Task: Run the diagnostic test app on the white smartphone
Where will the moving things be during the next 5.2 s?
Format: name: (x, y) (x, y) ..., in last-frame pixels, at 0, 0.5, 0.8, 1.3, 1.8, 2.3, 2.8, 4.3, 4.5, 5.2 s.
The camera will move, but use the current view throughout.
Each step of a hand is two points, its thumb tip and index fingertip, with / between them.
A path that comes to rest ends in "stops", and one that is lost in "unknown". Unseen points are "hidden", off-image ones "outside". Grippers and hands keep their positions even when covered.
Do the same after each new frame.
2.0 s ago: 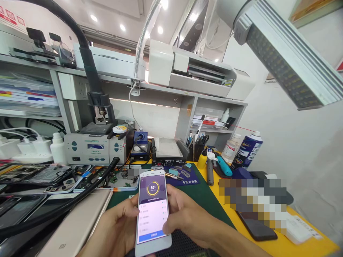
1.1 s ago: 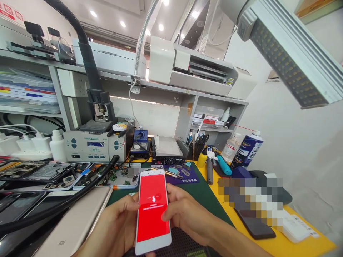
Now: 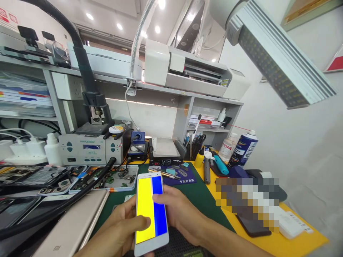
left hand: (158, 218)/(156, 196) (146, 226)/(153, 192) (153, 221)/(154, 192) (154, 219)/(155, 192) (145, 215)/(156, 191) (144, 213)/(156, 191) (143, 214)/(156, 191) (142, 204)/(157, 198) stops
right hand: (151, 199)/(146, 193) (150, 205)/(145, 195) (155, 202)/(148, 196) (146, 206)/(144, 197) (158, 195)/(146, 193) (158, 218)/(146, 196) (152, 193)/(145, 193) (158, 187)/(144, 197) stops

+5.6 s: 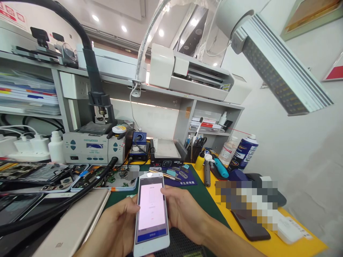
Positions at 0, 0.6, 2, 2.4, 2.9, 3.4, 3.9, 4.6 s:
right hand: (160, 190)/(145, 197) (162, 211)/(149, 195) (160, 213)/(149, 195) (161, 213)/(148, 196) (158, 216)/(149, 196) (158, 219)/(148, 197) (157, 216)/(148, 197) (162, 210)/(150, 197)

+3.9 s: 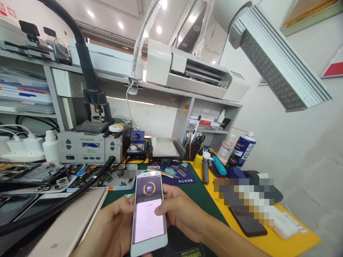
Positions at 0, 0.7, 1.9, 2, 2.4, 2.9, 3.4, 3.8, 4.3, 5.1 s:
left hand: (143, 203)/(158, 199) (143, 202)/(158, 195) (141, 204)/(158, 195) (142, 203)/(157, 195) (142, 204)/(157, 197) (142, 201)/(157, 194) (143, 201)/(157, 199) (143, 201)/(158, 196) (146, 204)/(154, 188) (146, 206)/(151, 188)
right hand: (155, 215)/(146, 196) (160, 208)/(148, 196) (160, 206)/(145, 194) (161, 208)/(146, 195) (157, 212)/(145, 195) (156, 210)/(146, 196) (158, 209)/(147, 194) (156, 198)/(147, 195) (156, 197)/(146, 193) (158, 211)/(146, 195)

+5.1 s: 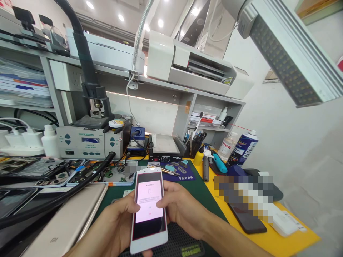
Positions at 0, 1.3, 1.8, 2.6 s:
left hand: (146, 203)/(151, 184) (137, 184)/(156, 186) (140, 181)/(162, 185) (146, 186)/(161, 184)
right hand: (158, 208)/(146, 191) (153, 208)/(145, 192) (153, 211)/(144, 191) (157, 195)/(148, 190)

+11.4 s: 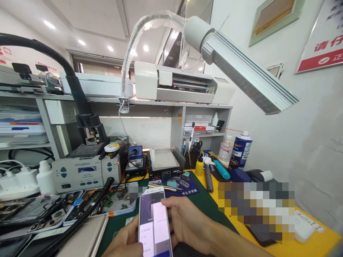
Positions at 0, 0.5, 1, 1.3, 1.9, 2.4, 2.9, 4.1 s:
right hand: (162, 202)/(154, 223) (164, 214)/(151, 219) (166, 233)/(150, 218) (166, 230)/(152, 217) (165, 217)/(154, 215) (165, 216)/(152, 213) stops

